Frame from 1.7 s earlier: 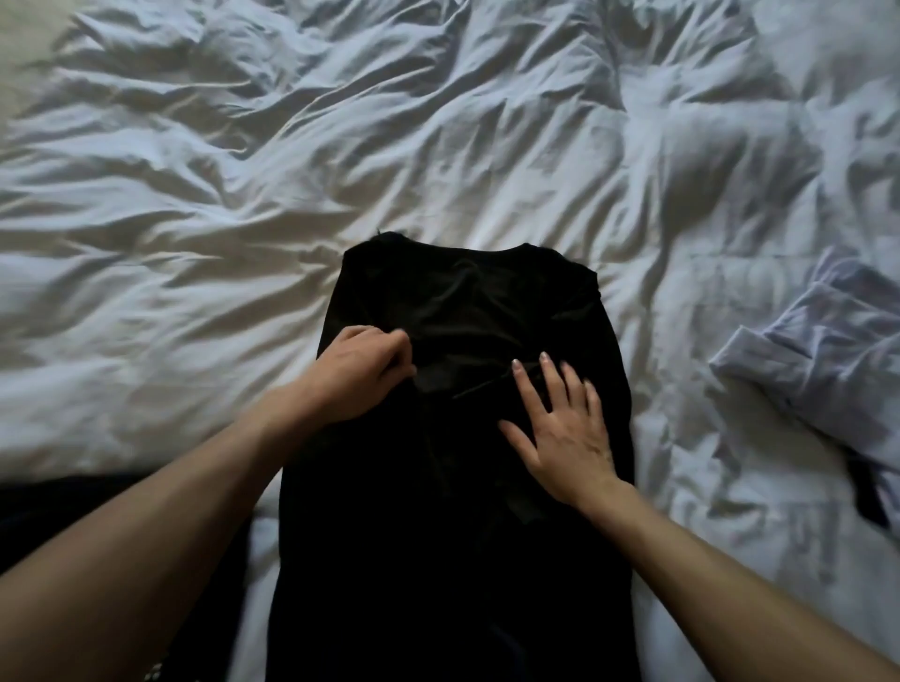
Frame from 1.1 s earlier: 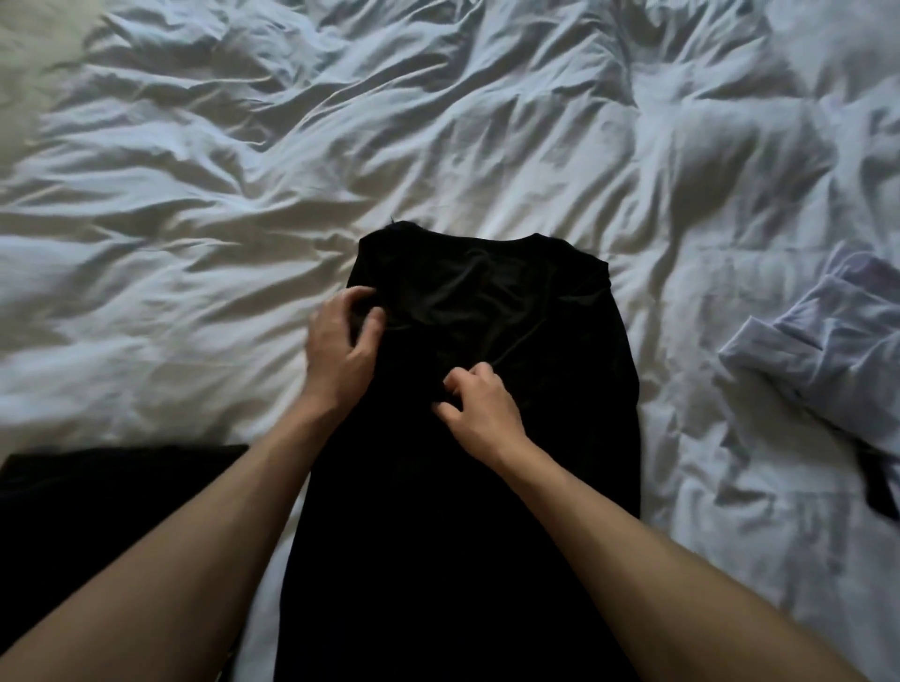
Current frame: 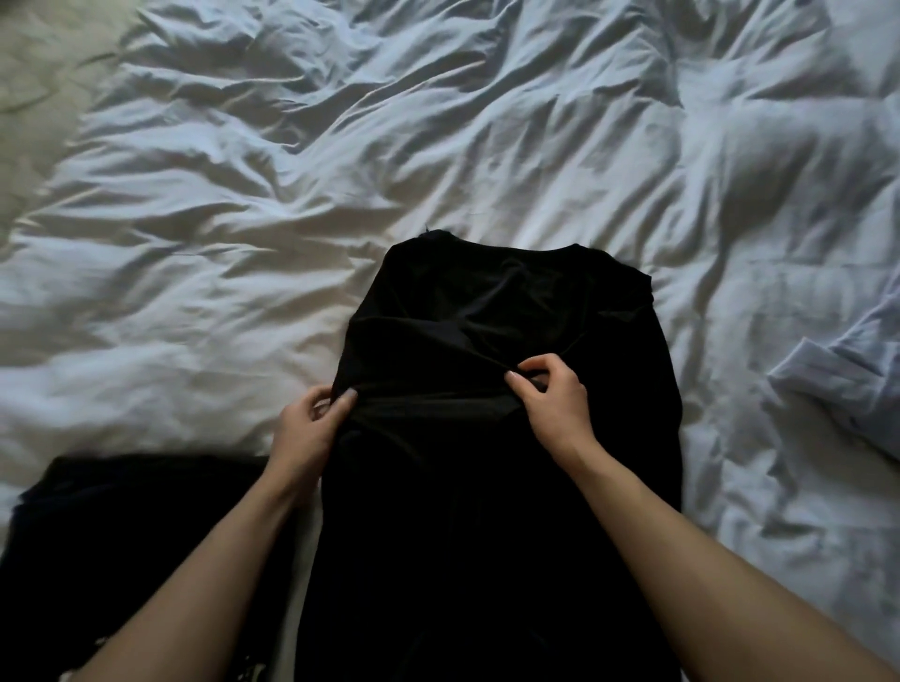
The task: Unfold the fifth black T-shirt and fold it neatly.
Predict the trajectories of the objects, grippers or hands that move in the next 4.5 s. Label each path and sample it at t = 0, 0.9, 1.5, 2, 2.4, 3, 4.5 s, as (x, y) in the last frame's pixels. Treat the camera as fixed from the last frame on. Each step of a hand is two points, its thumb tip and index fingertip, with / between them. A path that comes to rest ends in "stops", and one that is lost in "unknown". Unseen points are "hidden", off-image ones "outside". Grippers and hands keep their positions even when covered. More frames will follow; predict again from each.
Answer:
black T-shirt with green lettering: (495, 485) (494, 518) (491, 558) (504, 587) (496, 576) (498, 608) (503, 589)
left hand: (349, 392)/(354, 395) (358, 509)/(320, 470) outside outside outside outside (360, 671)/(337, 680)
right hand: (510, 370)/(519, 366) (461, 472)/(513, 412) outside/(646, 675) outside outside outside (621, 612)/(635, 587)

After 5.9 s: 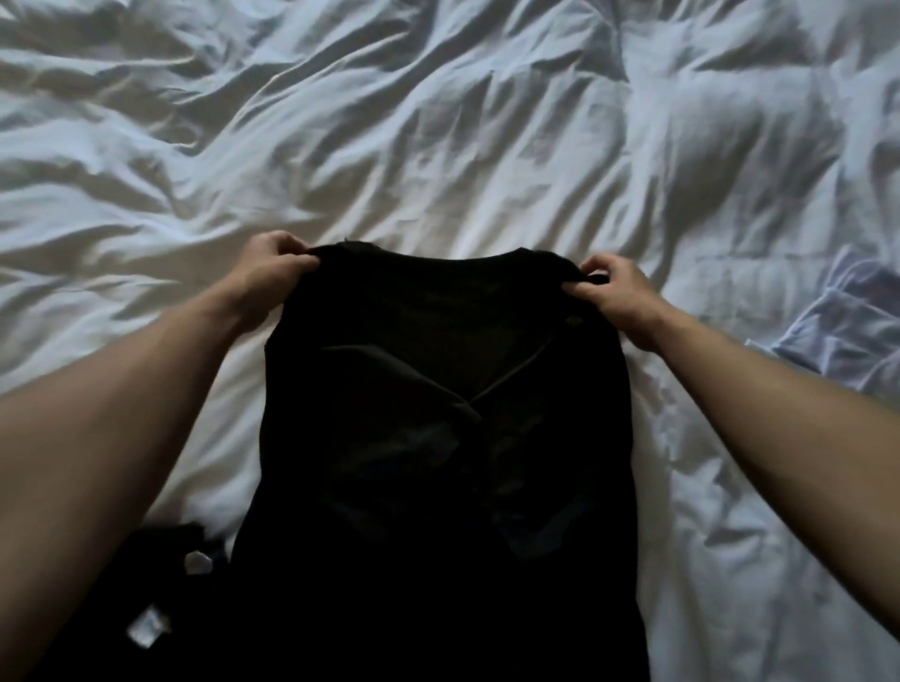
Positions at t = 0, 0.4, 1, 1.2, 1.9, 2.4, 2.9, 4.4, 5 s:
black T-shirt with green lettering: (447, 520) (443, 556) outside outside outside outside outside outside outside
left hand: (316, 263)/(318, 254) (287, 277)/(317, 276) outside outside outside outside/(372, 627) (343, 635)/(324, 573) (764, 660)/(754, 624) outside
right hand: (565, 287)/(575, 284) (603, 277)/(597, 267) outside outside outside outside (600, 679)/(646, 623) outside outside

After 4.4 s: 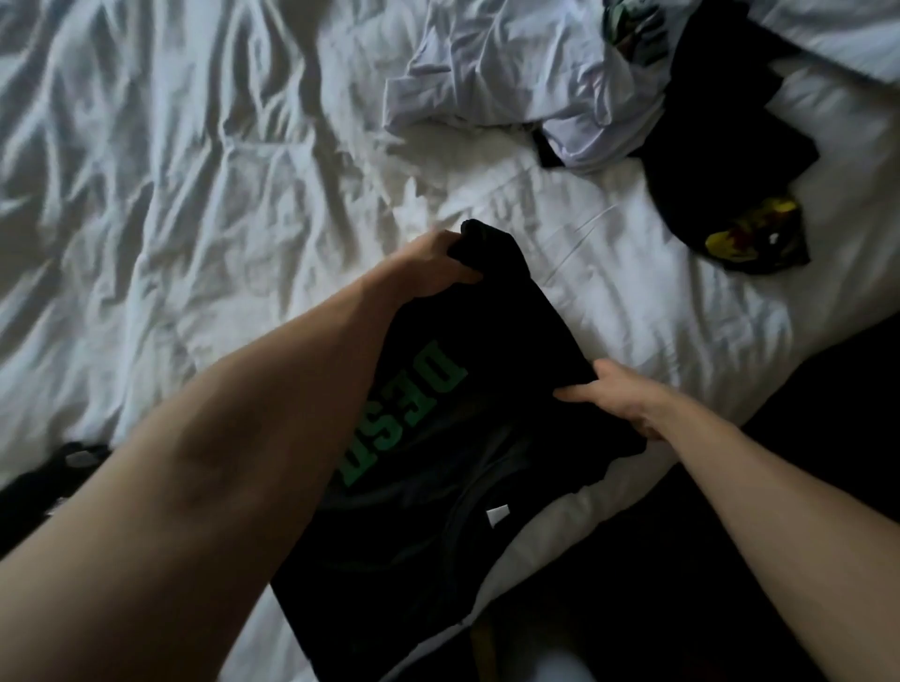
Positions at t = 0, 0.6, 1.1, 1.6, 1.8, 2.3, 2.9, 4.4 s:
black T-shirt with green lettering: (450, 443) (560, 360) (541, 372) (594, 291) (675, 229) (426, 425) (374, 471) (423, 435)
left hand: (476, 278)/(472, 264) (608, 176)/(589, 164) (541, 156)/(542, 142) outside outside (342, 302)/(354, 280) (279, 404)/(290, 388) (371, 349)/(376, 335)
right hand: (545, 394)/(561, 385) (682, 291)/(681, 280) (668, 309)/(666, 286) (822, 225)/(822, 187) outside (486, 504)/(480, 489) (371, 567)/(378, 520) (474, 456)/(510, 465)

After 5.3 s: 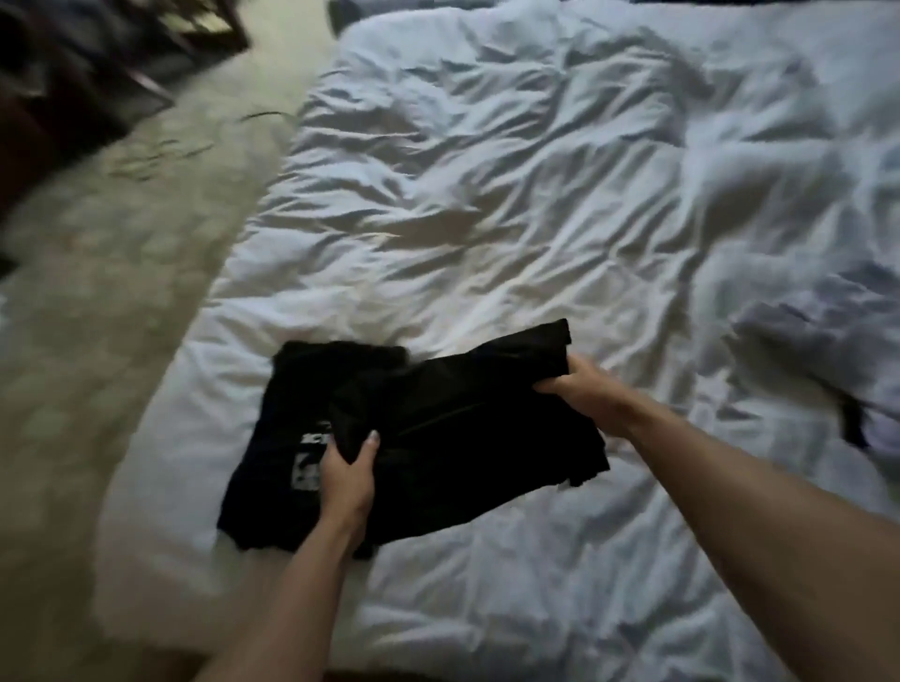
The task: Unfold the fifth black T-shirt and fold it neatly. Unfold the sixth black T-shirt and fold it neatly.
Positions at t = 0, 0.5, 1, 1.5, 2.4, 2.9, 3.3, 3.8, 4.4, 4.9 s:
black T-shirt with green lettering: (471, 436) (323, 451) (331, 465) (340, 473) (341, 453) (340, 456) (345, 467) (345, 473) (337, 451) (316, 425)
left hand: (376, 434)/(359, 426) (259, 528)/(245, 545) (249, 481)/(213, 490) (293, 362)/(278, 363) (283, 446)/(254, 427) (304, 457)/(297, 413) (325, 377)/(324, 340) (332, 347)/(335, 344) (316, 468)/(322, 432) (421, 445)/(422, 421)
right hand: (539, 392)/(525, 377) (304, 369)/(300, 364) (326, 363)/(366, 330) (371, 377)/(378, 375) (352, 459)/(384, 462) (320, 461)/(352, 424) (355, 385)/(383, 357) (372, 369)/(394, 343) (330, 488)/(366, 459) (442, 444)/(467, 433)

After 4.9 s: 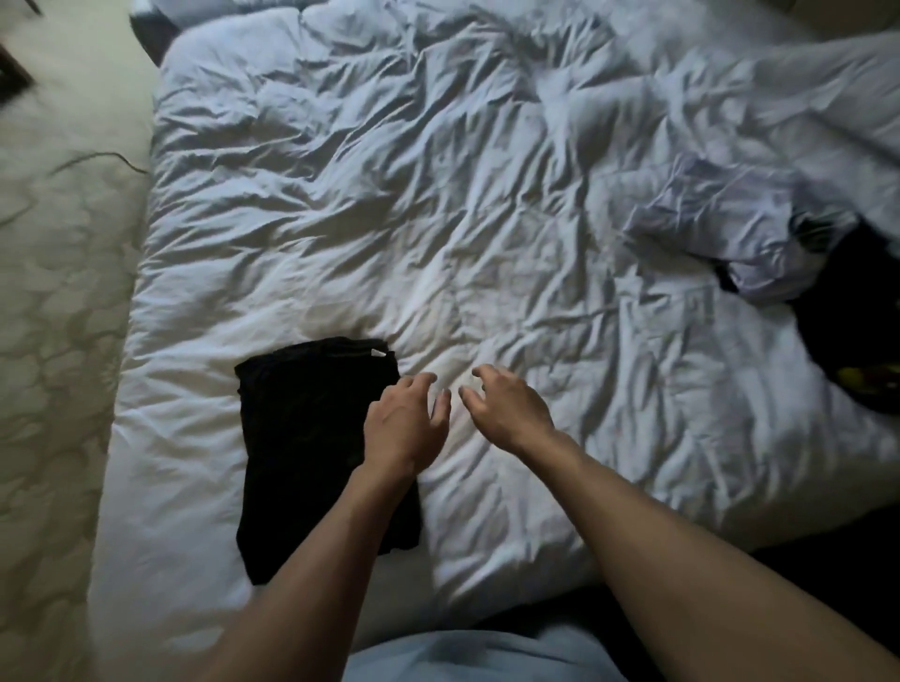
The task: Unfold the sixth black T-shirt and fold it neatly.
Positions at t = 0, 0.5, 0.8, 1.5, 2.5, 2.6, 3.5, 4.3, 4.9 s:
black T-shirt with yellow graphic: (851, 321) (851, 321) (851, 321) (861, 323) (590, 378) (552, 394) (498, 302) (550, 294) (593, 292)
left hand: (446, 390)/(435, 375) (699, 337)/(678, 333) (788, 340)/(767, 340) (809, 364)/(786, 362) (590, 295)/(602, 327) (582, 290)/(588, 317) (493, 199)/(498, 203) (528, 173)/(537, 174) (477, 279)/(489, 277)
right hand: (462, 384)/(475, 372) (721, 336)/(717, 342) (806, 347)/(809, 344) (827, 372)/(821, 370) (602, 354)/(588, 314) (587, 338)/(576, 320) (542, 342)/(538, 255) (597, 162)/(639, 148) (754, 28)/(744, 57)

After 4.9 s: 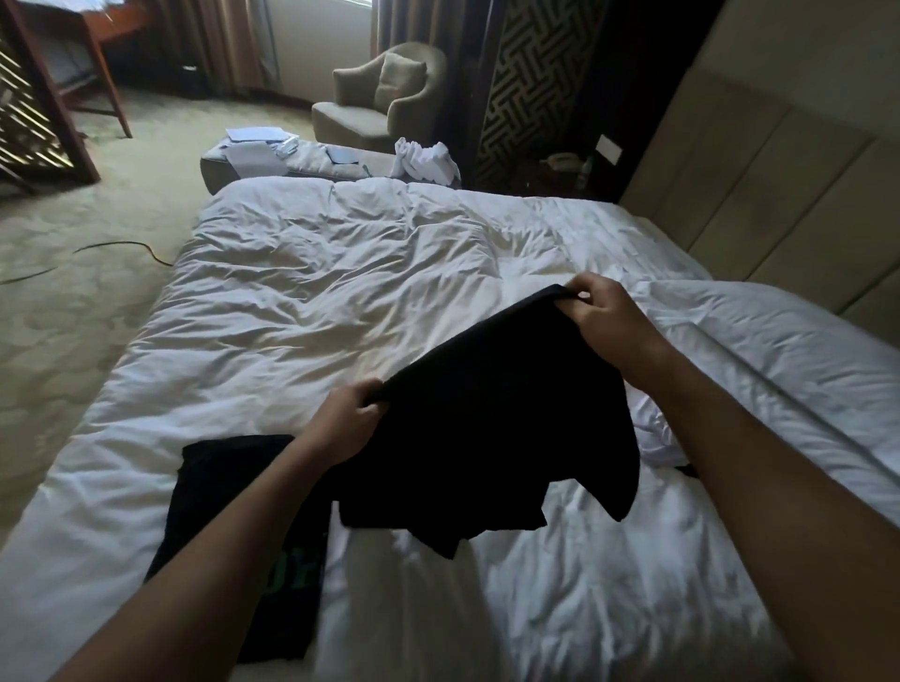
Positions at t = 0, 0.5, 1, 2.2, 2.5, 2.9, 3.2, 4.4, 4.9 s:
black T-shirt with yellow graphic: (485, 429) (483, 439) (492, 424) (487, 436) (487, 444) (479, 433) (489, 436) (463, 394) (509, 415)
left hand: (388, 405)/(402, 405) (470, 296)/(478, 317) (450, 302)/(476, 305) (475, 386)/(487, 393) (501, 332)/(513, 330) (392, 311)/(395, 331) (383, 351)/(387, 354) (301, 285)/(292, 310) (511, 398)/(504, 366)
right hand: (552, 294)/(551, 306) (523, 360)/(540, 342) (522, 374)/(510, 380) (542, 339)/(524, 343) (470, 436)/(490, 395) (528, 399)/(528, 404) (531, 364)/(517, 380) (552, 307)/(540, 332) (526, 311)/(517, 331)

